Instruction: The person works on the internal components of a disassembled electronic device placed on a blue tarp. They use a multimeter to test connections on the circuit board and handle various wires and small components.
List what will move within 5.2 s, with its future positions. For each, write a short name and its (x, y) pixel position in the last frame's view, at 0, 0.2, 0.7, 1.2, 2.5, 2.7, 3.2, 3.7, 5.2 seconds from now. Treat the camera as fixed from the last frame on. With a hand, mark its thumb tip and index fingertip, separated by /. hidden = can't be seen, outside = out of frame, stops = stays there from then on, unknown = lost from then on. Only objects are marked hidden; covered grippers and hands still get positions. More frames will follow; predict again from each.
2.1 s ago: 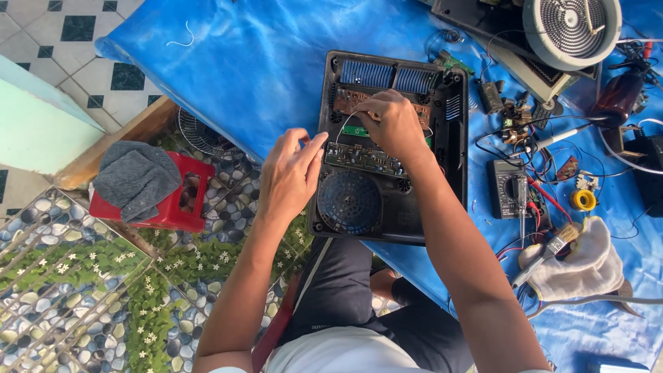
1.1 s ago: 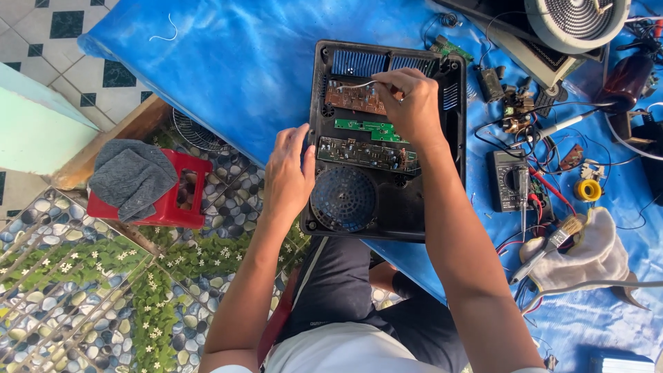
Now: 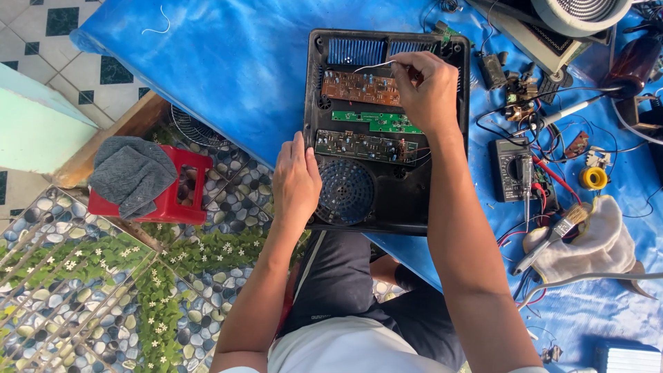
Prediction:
short thin white wire: (377, 65) (387, 59) (459, 102) (478, 107) (453, 135) (413, 108) (397, 113) (396, 118) (388, 129)
left hand: (309, 150)/(299, 133) (310, 149)/(298, 131) (320, 147)/(311, 131) (335, 140)/(328, 124) (364, 161)/(368, 148) (368, 171)/(370, 159) (379, 189)/(375, 164) (377, 195)/(372, 171) (375, 197)/(371, 172)
right hand: (397, 65)/(391, 60) (409, 63)/(405, 57) (467, 114)/(467, 107) (480, 127)/(480, 122) (454, 127)/(451, 122) (433, 119)/(431, 110) (414, 122)/(413, 116) (416, 127)/(413, 121) (409, 134)/(403, 125)

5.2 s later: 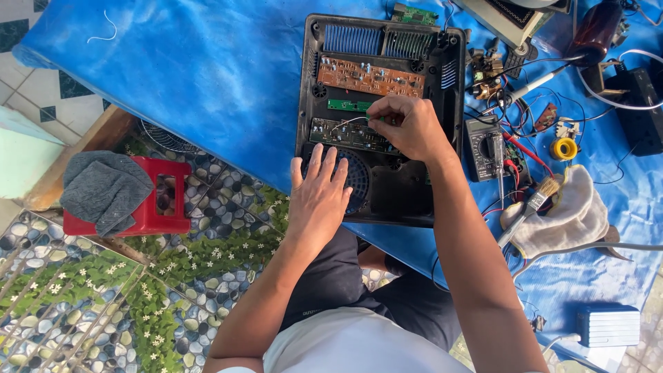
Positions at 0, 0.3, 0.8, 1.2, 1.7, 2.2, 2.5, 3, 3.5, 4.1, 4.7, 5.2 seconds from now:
short thin white wire: (354, 119) (354, 121) (358, 121) (367, 120) (372, 120) (372, 124) (371, 125) (371, 130) (367, 128) (373, 125) (345, 124) (342, 126)
left hand: (349, 189)/(344, 164) (348, 189)/(344, 164) (354, 168)/(352, 133) (357, 127)/(364, 120) (364, 115)/(363, 126) (364, 120)/(358, 134) (363, 119)/(357, 135) (362, 120)/(357, 136) (357, 120)/(355, 132) (368, 122)/(371, 123) (349, 98)/(347, 88) (346, 104)/(344, 93)
right hand: (376, 121)/(369, 113) (374, 123)/(368, 115) (375, 125)/(369, 116) (374, 125)/(366, 116) (381, 120)/(374, 114) (388, 124)/(380, 122) (387, 124)/(380, 122) (439, 126)/(434, 119) (400, 126)/(395, 121) (380, 124)/(381, 120) (354, 152)/(350, 144) (357, 143)/(360, 142)

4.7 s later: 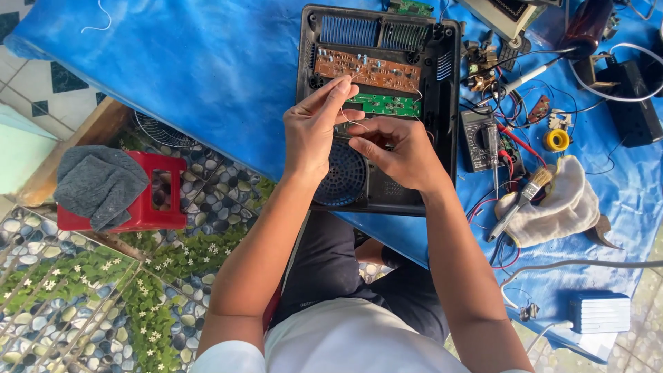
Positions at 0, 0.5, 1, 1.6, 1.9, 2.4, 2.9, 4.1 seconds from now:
short thin white wire: (345, 114) (342, 115) (343, 104) (343, 102) (350, 98) (357, 78) (338, 109) (320, 110)
left hand: (349, 87)/(347, 77) (346, 93)/(344, 83) (341, 87)/(338, 76) (341, 85)/(341, 71) (349, 86)/(348, 70) (347, 92)/(351, 80) (306, 117)/(310, 105) (321, 119)/(320, 109)
right hand: (354, 142)/(350, 134) (357, 132)/(360, 131) (365, 124)/(366, 123) (366, 122)/(365, 111) (362, 112)/(360, 95) (367, 74)/(363, 76) (345, 100)/(345, 100) (323, 114)/(322, 111)

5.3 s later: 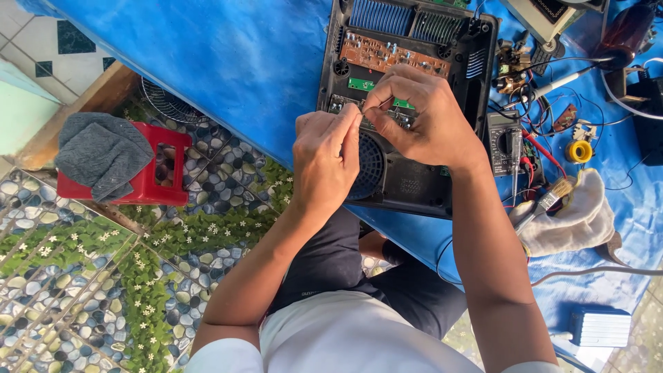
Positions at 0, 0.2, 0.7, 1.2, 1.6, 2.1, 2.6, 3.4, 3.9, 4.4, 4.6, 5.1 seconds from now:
short thin white wire: (362, 108) (363, 110) (415, 107) (421, 110) (418, 110) (418, 112) (416, 110) (414, 108) (412, 112) (400, 113) stops
left hand: (360, 120)/(359, 107) (355, 123)/(357, 116) (323, 118)/(305, 102) (323, 137)/(313, 119) (319, 138)/(313, 118) (318, 138)/(312, 117) (317, 139)/(312, 118) (325, 144)/(328, 109) (375, 131)/(382, 129) (385, 119)/(392, 119) stops
right hand: (366, 110)/(367, 109) (376, 104)/(375, 106) (405, 109)/(404, 102) (409, 112)/(408, 108) (408, 113)/(406, 108) (405, 114)/(402, 110) (407, 114)/(401, 107) stops

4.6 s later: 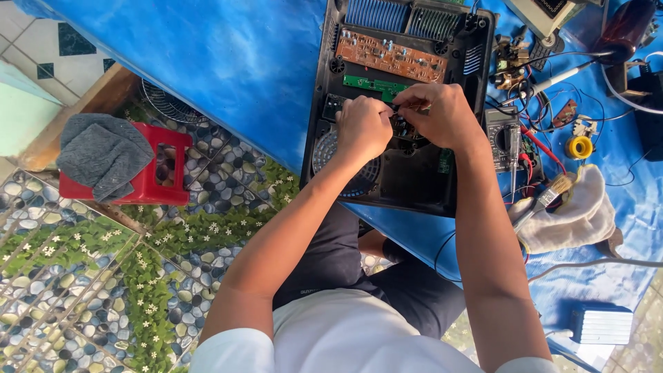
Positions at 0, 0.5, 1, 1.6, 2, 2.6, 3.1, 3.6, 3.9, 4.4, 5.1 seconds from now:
short thin white wire: (398, 111) (398, 110) (398, 111) (397, 113) (398, 113) (403, 112) (412, 105) (408, 99) (406, 101) (397, 95) (406, 97)
right hand: (403, 112)/(395, 103) (403, 113)/(395, 104) (403, 111)/(396, 103) (403, 110)/(396, 102) (402, 111)/(396, 104) (409, 111)/(401, 101) (433, 104)/(430, 97) (420, 101)/(414, 91) (418, 96)/(412, 87) (412, 96)/(407, 90) (414, 76)/(415, 74)

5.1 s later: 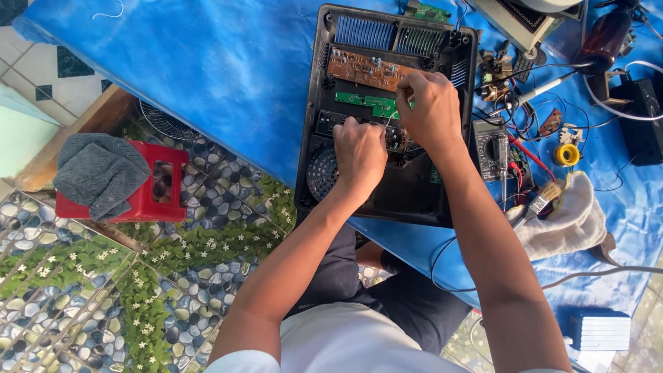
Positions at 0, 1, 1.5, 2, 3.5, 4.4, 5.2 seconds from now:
right hand: (401, 91)/(402, 90) (406, 81)/(410, 83) (397, 81)/(400, 80) (397, 82)/(399, 80) (396, 83)/(397, 81) stops

